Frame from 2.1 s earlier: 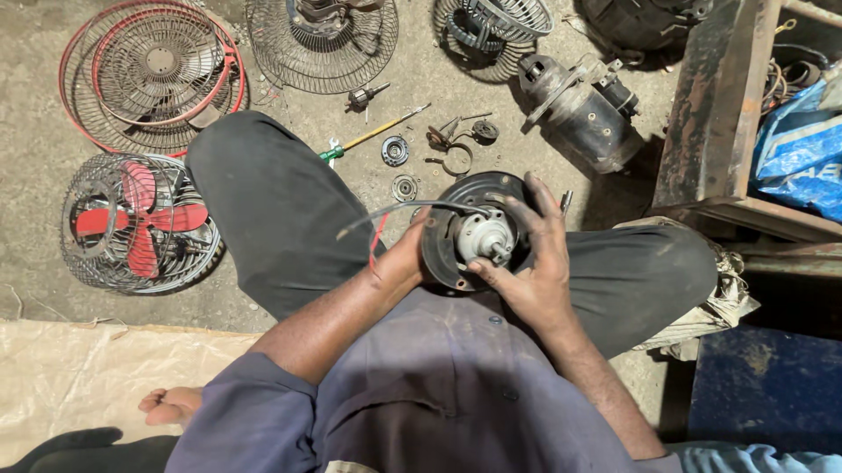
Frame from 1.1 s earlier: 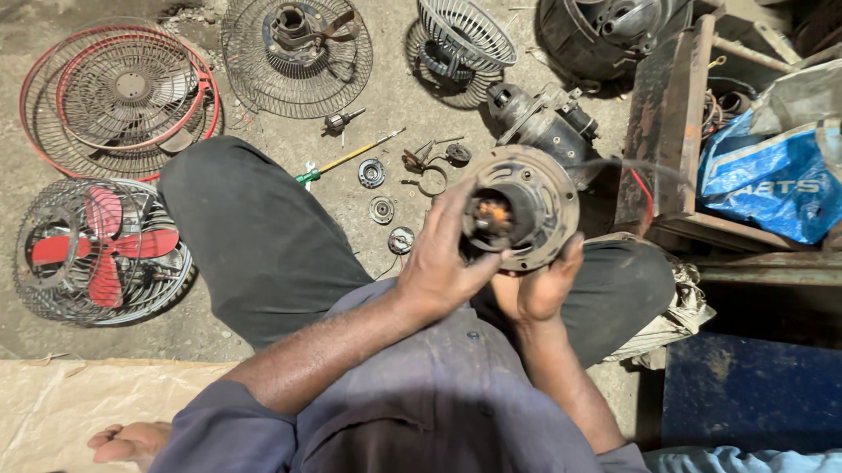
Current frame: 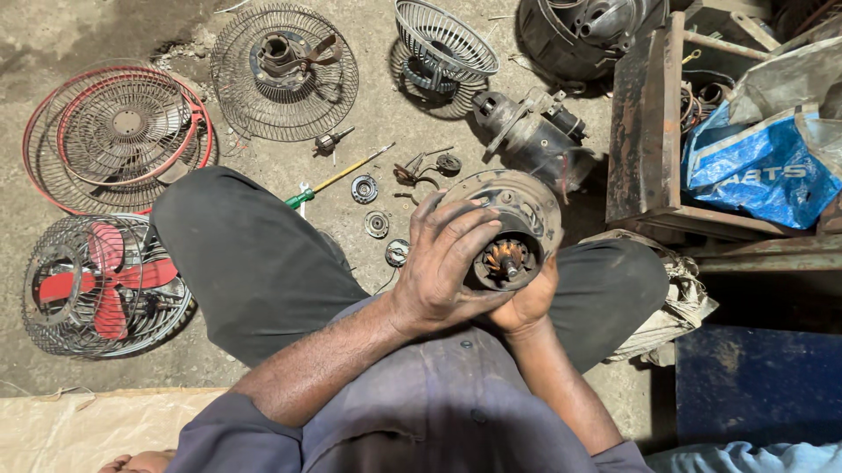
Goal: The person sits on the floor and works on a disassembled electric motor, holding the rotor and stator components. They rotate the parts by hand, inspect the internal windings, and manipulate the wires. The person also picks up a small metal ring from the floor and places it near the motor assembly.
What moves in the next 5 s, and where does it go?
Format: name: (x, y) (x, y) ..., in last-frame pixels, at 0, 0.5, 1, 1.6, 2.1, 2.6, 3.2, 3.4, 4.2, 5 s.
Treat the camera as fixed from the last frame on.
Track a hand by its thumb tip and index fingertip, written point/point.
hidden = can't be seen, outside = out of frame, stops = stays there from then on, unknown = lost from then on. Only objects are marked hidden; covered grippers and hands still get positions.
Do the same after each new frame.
motor body with round flange and wires: (505, 234) (494, 231) (502, 240) (482, 213) (478, 206) (497, 170) (560, 139) (546, 147) (491, 204) (490, 211)
silver perforated end cap: (376, 225) (376, 225) (376, 225) (376, 225) (376, 225) (376, 225) (376, 225) (380, 236) (405, 308) (396, 266)
left hand: (510, 283)/(496, 224) (503, 278)/(482, 218) (508, 291)/(491, 225) (494, 258)/(474, 195) (474, 252)/(466, 186) (494, 215)/(486, 142) (367, 206)/(364, 198) (370, 228)/(372, 224) (411, 324)/(419, 312) (415, 291)/(388, 242)
right hand: (556, 233)/(509, 207) (555, 247)/(488, 216) (583, 230)/(500, 206) (526, 213)/(479, 202) (521, 202)/(480, 189) (542, 171)/(515, 152) (588, 145)/(567, 130) (577, 154)/(558, 137) (529, 195)/(506, 183) (526, 211)/(514, 192)

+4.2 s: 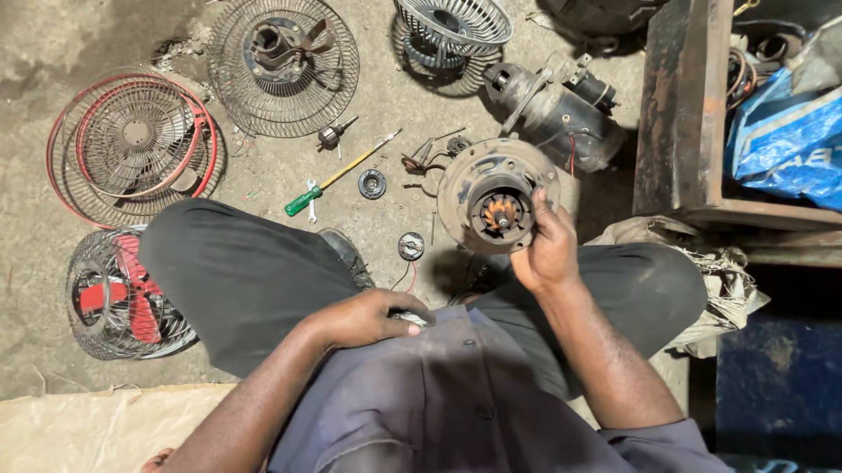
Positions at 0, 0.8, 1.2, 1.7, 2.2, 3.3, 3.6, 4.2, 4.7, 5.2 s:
motor body with round flange and wires: (499, 200) (500, 207) (497, 204) (491, 205) (494, 205) (484, 211) (489, 211) (484, 222) (462, 232) (451, 235)
silver perforated end cap: (409, 317) (394, 279) (483, 244) (496, 241) (500, 248) (501, 249) (495, 251) (449, 252) (413, 259) (397, 261)
left hand: (416, 333)/(428, 316) (416, 303)/(386, 251) (494, 274)/(470, 213) (502, 274)/(487, 212) (500, 283)/(493, 213) (499, 281)/(491, 211) (487, 284)/(486, 213) (455, 279)/(446, 217) (442, 282)/(408, 221) (437, 291)/(398, 229)
right hand: (542, 188)/(516, 175) (540, 205)/(527, 182) (533, 210)/(519, 188) (528, 213)/(518, 185) (531, 215)/(521, 189) (526, 226)/(499, 211) (527, 216)/(505, 197) (505, 236)/(499, 205) (475, 249)/(480, 218) (465, 259)/(485, 218)

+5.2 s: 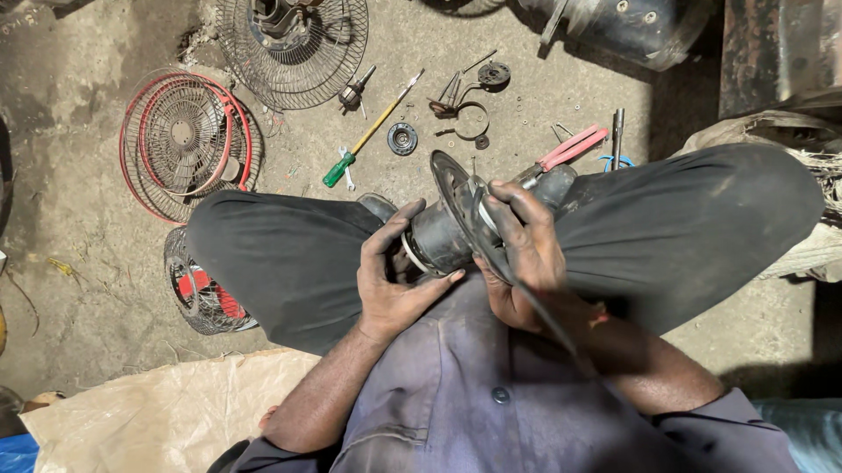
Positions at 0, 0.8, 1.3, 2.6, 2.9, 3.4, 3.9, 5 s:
motor body with round flange and wires: (463, 221) (463, 225) (472, 228) (512, 231) (516, 231) (524, 217) (524, 218) (620, 193)
silver perforated end cap: (416, 251) (424, 255) (435, 257) (466, 257) (469, 256) (485, 245) (485, 245) hidden
left hand: (461, 279)/(405, 222) (463, 279)/(412, 217) (474, 277)/(427, 217) (509, 285)/(459, 201) (508, 272)/(457, 199) (515, 273)/(481, 196) (516, 284)/(479, 198) (580, 255)/(560, 154)
right hand: (479, 248)/(493, 200) (474, 249)/(489, 201) (494, 244)/(493, 207) (536, 267)/(538, 218) (537, 263)/(538, 217) (548, 237)/(557, 189) (548, 238)/(550, 200) (639, 217)/(679, 181)

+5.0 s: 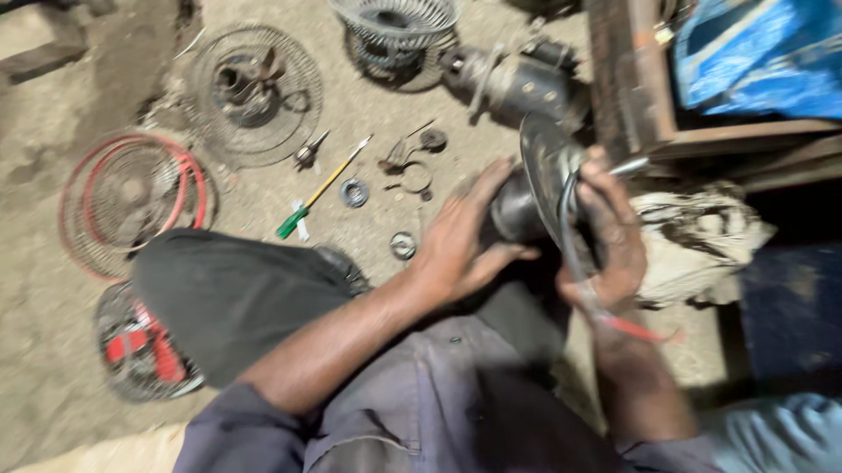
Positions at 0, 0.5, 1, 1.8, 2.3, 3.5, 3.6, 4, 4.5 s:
motor body with round flange and wires: (547, 197) (618, 144) (602, 169) (606, 163) (633, 142) (536, 154) stops
left hand: (525, 257)/(499, 168) (525, 137)/(526, 127) (668, 119)/(676, 99) (687, 109)/(667, 85) (609, 44)/(595, 29) (550, 228)/(522, 144) (548, 230)/(525, 143) (544, 227)/(523, 147) (545, 232)/(532, 152)
right hand: (562, 214)/(584, 179) (647, 205)/(636, 139) (627, 193)/(617, 144) (646, 183)/(631, 131) (671, 163)/(667, 110) (567, 176)/(566, 147) (569, 174)/(566, 144) (582, 168)/(559, 146) (591, 173)/(555, 156)

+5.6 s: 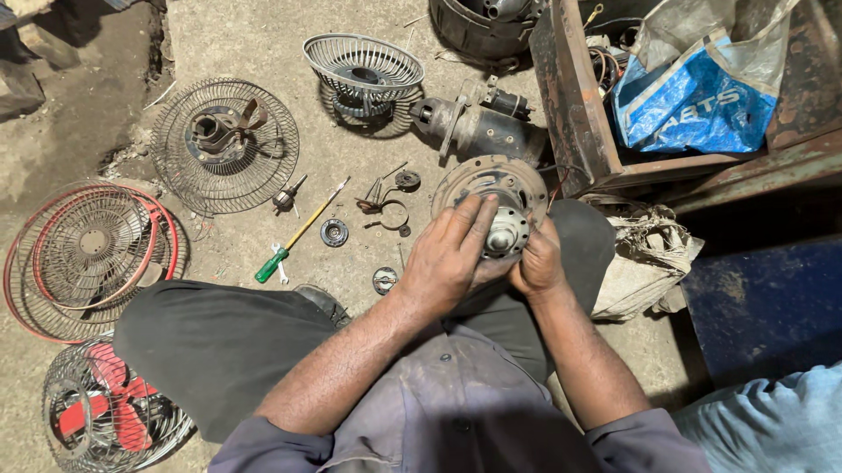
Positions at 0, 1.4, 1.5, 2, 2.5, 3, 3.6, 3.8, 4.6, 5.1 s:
motor body with round flange and wires: (492, 200) (471, 238) (467, 240) (488, 231) (486, 201) (486, 205) (486, 205) stops
silver perforated end cap: (503, 235) hidden hidden (461, 269) (498, 236) (496, 239) (498, 238) (497, 240) stops
left hand: (507, 263)/(490, 197) (437, 271)/(413, 219) (445, 269)/(415, 221) (484, 290)/(442, 236) (511, 261)/(483, 199) (509, 264)/(484, 201) (504, 270)/(490, 203) (504, 270)/(488, 203) (504, 271)/(484, 204) (503, 273)/(481, 206)
right hand: (525, 212)/(505, 192) (459, 281)/(514, 245) (454, 290)/(504, 260) (514, 244)/(514, 207) (521, 208)/(497, 201) (522, 210)/(500, 201) (526, 211)/(502, 202) (524, 211)/(500, 202) stops

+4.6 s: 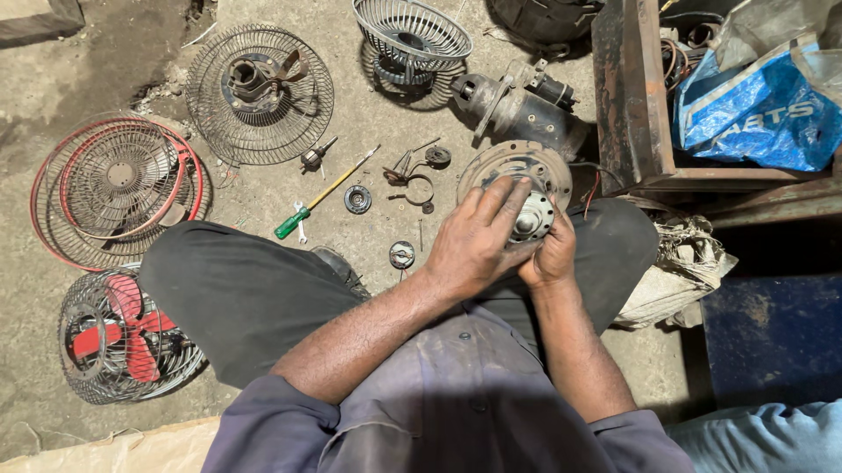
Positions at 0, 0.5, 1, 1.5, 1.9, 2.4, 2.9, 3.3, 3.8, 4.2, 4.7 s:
motor body with round flange and wires: (517, 185) (514, 186) (512, 186) (593, 120) (555, 145) (573, 149) (615, 159) (619, 172) (644, 158) (641, 179) (635, 189)
silver perforated end cap: (529, 218) (526, 220) (522, 215) (617, 134) (566, 170) (584, 172) (633, 194) (640, 208) (672, 190) (671, 215) (660, 226)
pink-handled pliers: hidden hidden hidden (478, 219) (478, 219) (478, 219) (478, 219) (482, 219) (428, 250) hidden hidden
long thin bolt: (421, 235) (421, 235) (421, 235) (421, 235) (418, 227) (415, 219) (408, 222) (401, 225) stops
left hand: (532, 250)/(525, 179) (531, 252)/(521, 180) (534, 248)/(520, 169) (397, 178)/(394, 173) (407, 220)/(407, 217) (408, 217)/(406, 209) (412, 222)/(411, 221) (475, 237)/(468, 228) (433, 275)/(428, 277) (463, 209)/(469, 206) (467, 220)/(470, 217)
right hand: (554, 198)/(530, 184) (551, 199)/(527, 186) (549, 198)/(525, 185) (620, 131)/(605, 111) (589, 152)/(571, 140) (604, 157)/(584, 143) (657, 175)/(632, 153) (667, 189)/(633, 171) (702, 168)/(663, 143) (698, 191)/(661, 170) (679, 211)/(647, 194)

